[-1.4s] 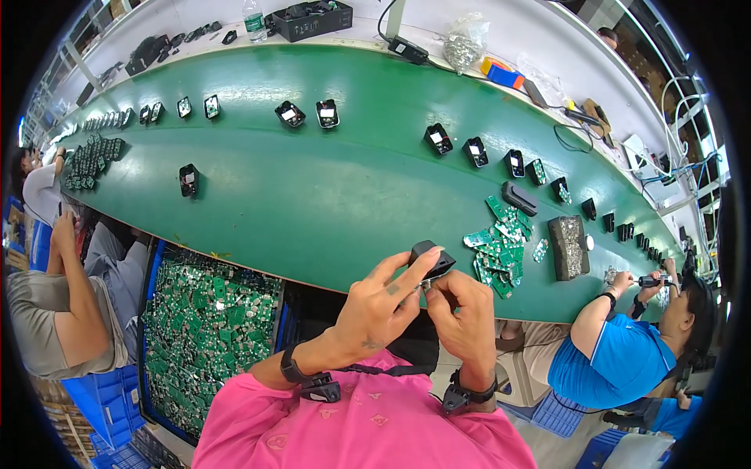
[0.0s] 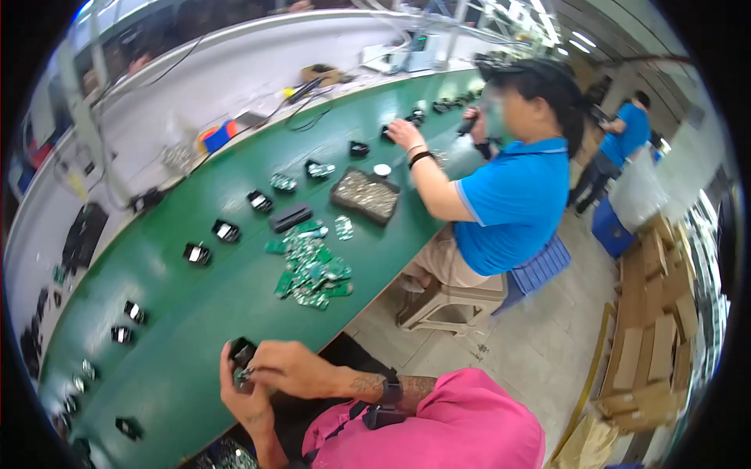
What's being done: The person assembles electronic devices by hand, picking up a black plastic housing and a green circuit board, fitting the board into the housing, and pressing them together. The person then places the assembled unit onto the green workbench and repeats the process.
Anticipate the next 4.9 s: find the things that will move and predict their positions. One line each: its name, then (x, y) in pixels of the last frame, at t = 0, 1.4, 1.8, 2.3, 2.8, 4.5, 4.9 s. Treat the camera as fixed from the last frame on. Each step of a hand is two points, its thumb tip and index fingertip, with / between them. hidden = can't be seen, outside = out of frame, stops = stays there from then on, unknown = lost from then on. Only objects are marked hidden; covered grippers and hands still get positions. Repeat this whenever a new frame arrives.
black plastic housing: (242, 358) (212, 366) (132, 378) (99, 338) (89, 356) stops
green circuit board: (243, 375) (213, 366) (132, 377) (98, 338) (88, 356) stops
black plastic housing: (122, 335) (122, 335) (122, 335) (122, 335) (115, 338) (244, 356) (248, 352)
green circuit board: (312, 300) (312, 300) (312, 300) (312, 300) (298, 283) (276, 312) (276, 358)
left hand: (263, 364)/(230, 342) (252, 358)/(241, 341) (171, 362)/(165, 353) (106, 345)/(100, 347) (133, 339)/(113, 343) (273, 368)/(242, 338) (280, 373)/(246, 336)
right hand: (258, 373)/(260, 365) (256, 347)/(251, 332) (229, 359)/(221, 341) (250, 362)/(248, 357) (299, 293)/(300, 274) (280, 309)/(278, 311) (271, 338)/(273, 342)

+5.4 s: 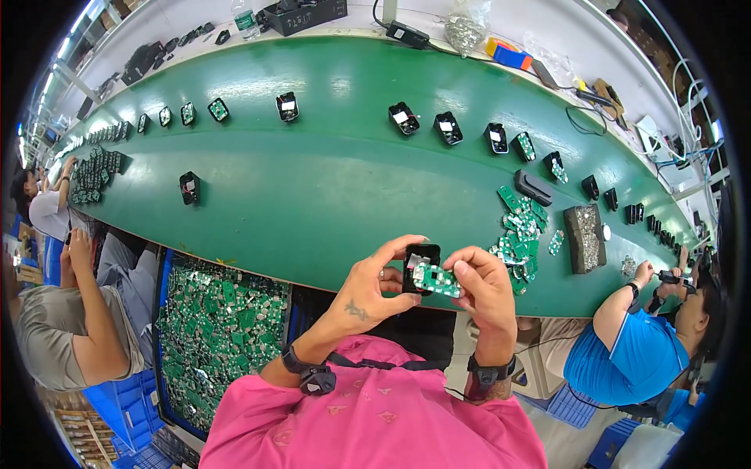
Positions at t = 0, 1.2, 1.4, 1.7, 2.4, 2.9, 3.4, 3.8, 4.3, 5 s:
black plastic housing: (421, 265) (422, 266) (421, 267) (418, 271) (419, 270) (421, 277) (423, 281) (423, 282) (425, 271) (420, 257)
green circuit board: (437, 279) (431, 285) (436, 284) (444, 261) (411, 312) (435, 311) (428, 308) (422, 306) (412, 286) (418, 277)
left hand: (414, 302)/(418, 241) (420, 288)/(421, 242) (420, 289)/(421, 243) (416, 289)/(419, 245) (415, 289)/(419, 246) (418, 292)/(425, 250) (422, 297)/(426, 256) (417, 302)/(427, 259) (413, 287)/(423, 250) (406, 279)/(417, 241)
right hand: (458, 260)/(449, 266) (451, 264)/(440, 271) (456, 269)/(446, 272) (457, 264)/(450, 255) (428, 305)/(413, 281) (455, 308)/(457, 287) (443, 307)/(446, 286) (435, 303)/(437, 284) (431, 293)/(429, 281) (428, 286)/(428, 284)

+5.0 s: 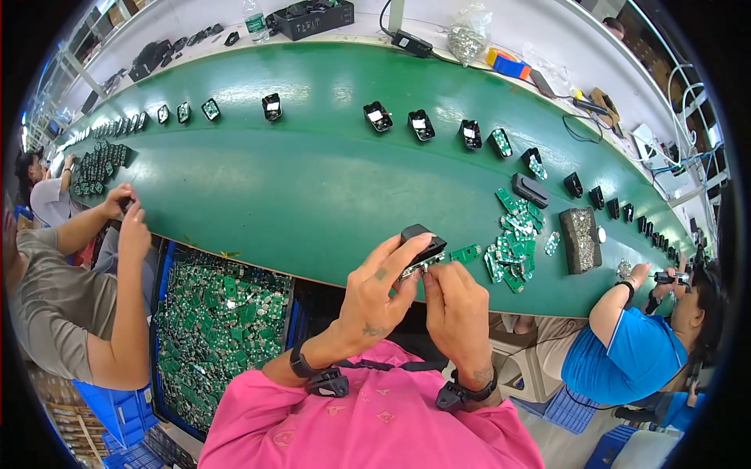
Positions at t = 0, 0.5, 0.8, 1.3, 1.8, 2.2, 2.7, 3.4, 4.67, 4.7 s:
black plastic housing: (424, 245) (422, 242) (425, 246) (424, 252) (421, 258) (421, 252) (431, 258) (417, 246) (383, 236) (376, 232)
green circuit board: (422, 264) (421, 262) (423, 266) (421, 271) (419, 274) (420, 268) (425, 273) (416, 246) (384, 233) (376, 230)
left hand: (409, 271)/(420, 232) (410, 272)/(423, 230) (411, 274)/(427, 232) (412, 278)/(435, 244) (416, 291)/(416, 236) (420, 287)/(421, 237) (413, 271)/(425, 233) (408, 258)/(414, 227) (383, 240)/(388, 216) (375, 237)/(380, 213)
right hand: (430, 278)/(430, 276) (432, 274)/(433, 274) (431, 276)/(433, 276) (428, 277)/(430, 277) (436, 274)/(437, 276) (440, 265)/(436, 268) (428, 273)/(427, 280) (429, 255)/(437, 252) (396, 232)/(398, 205) (390, 228)/(390, 203)

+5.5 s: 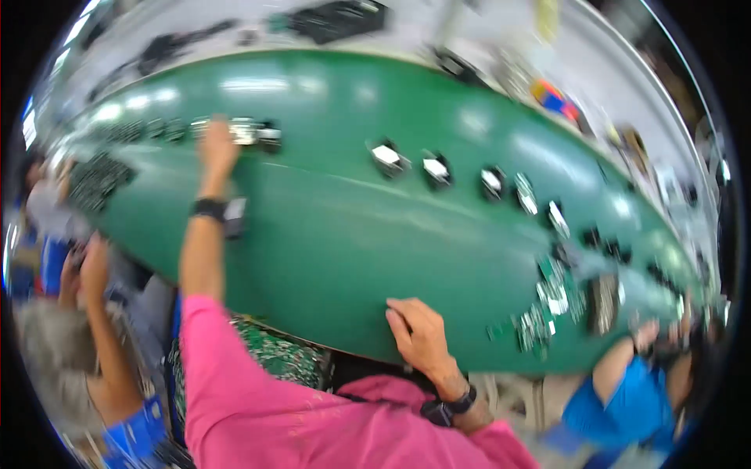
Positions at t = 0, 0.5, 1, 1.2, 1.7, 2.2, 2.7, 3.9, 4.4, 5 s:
black plastic housing: (270, 136) (296, 153) (422, 309) (428, 317) (432, 314) (445, 319) (446, 322) (453, 331) (455, 332) (468, 337)
green circuit board: (501, 329) (501, 329) (480, 328) (443, 320) (437, 322) (438, 335) (450, 342) (464, 366) (459, 381) (479, 393)
left hand: (240, 127)/(234, 121) (298, 172)/(290, 133) (417, 325)/(418, 276) (424, 329)/(428, 281) (429, 331)/(428, 282) (438, 329)/(434, 297) (434, 336)/(436, 298) (446, 352)/(452, 306) (451, 354)/(457, 309) (452, 347)/(472, 316)
right hand: (398, 314)/(400, 302) (481, 340)/(508, 325) (499, 324)/(488, 323) (467, 306)/(457, 308) (452, 306)/(445, 310) (453, 325)/(456, 318) (451, 339)/(449, 338) (474, 342)/(473, 341) (454, 360)/(461, 358) (474, 349)/(469, 356)

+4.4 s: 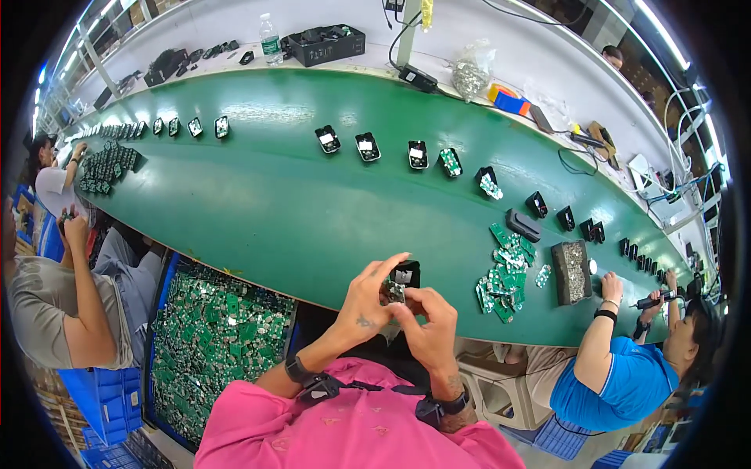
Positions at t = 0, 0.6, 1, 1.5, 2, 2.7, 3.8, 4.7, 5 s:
black plastic housing: (405, 278) (415, 281) (412, 284) (409, 282) (378, 254) (269, 130) stops
green circuit board: (395, 292) (413, 299) (412, 291) (407, 283) (373, 248) hidden (279, 135) stops
black plastic housing: (327, 140) (327, 140) (327, 140) (327, 140) (327, 140) (327, 140) (424, 287) (441, 294) (435, 289)
green circuit board: hidden hidden hidden hidden hidden (487, 301) (454, 298) (430, 308) (424, 302)
left hand: (405, 302)/(405, 255) (403, 291)/(416, 255) (400, 294)/(412, 266) (397, 280)/(401, 261) (369, 258)/(375, 240) (297, 135)/(280, 109) (421, 317)/(420, 268) (426, 320)/(430, 278) (419, 308)/(425, 272)
right hand: (403, 300)/(411, 300) (424, 291)/(422, 302) (421, 287)/(427, 296) (414, 284)/(419, 286) (388, 261)/(392, 242) (484, 308)/(491, 304) (463, 313)/(461, 302) (440, 313)/(452, 298) (432, 323)/(436, 307)

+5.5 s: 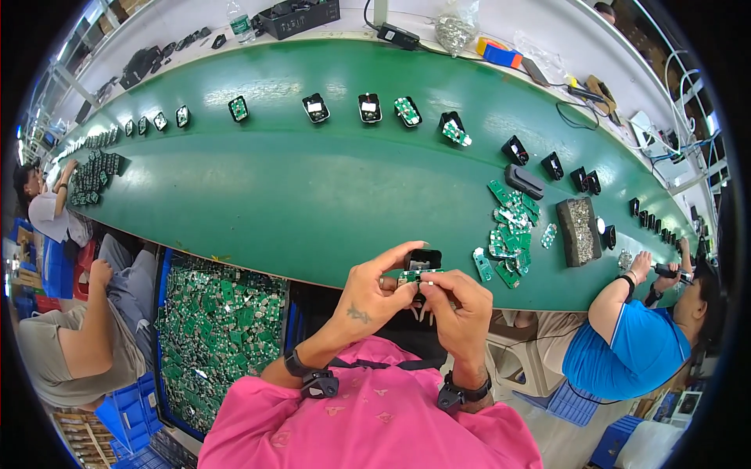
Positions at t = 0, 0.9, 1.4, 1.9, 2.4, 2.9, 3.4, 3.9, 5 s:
black plastic housing: (424, 264) (424, 260) (419, 258) (426, 268) (423, 264) (413, 283) (429, 289) stops
green circuit board: (413, 278) (425, 281) (421, 279) (428, 288) (427, 278) (397, 288) (442, 304) (416, 312) (428, 284)
left hand: (413, 286)/(419, 244) (403, 290)/(430, 251) (401, 289)/(425, 249) (408, 298)/(427, 261) (410, 287)/(429, 258) (395, 309)/(401, 255) (415, 315)/(432, 269) (416, 305)/(417, 267) (419, 289)/(426, 257)
right hand: (428, 283)/(426, 280) (432, 292)/(436, 291) (431, 289)/(435, 292) (437, 295)/(440, 302) (422, 290)/(427, 296) (408, 291)/(415, 296) (456, 297)/(447, 307) (431, 302)/(429, 306) (435, 285)/(438, 275)

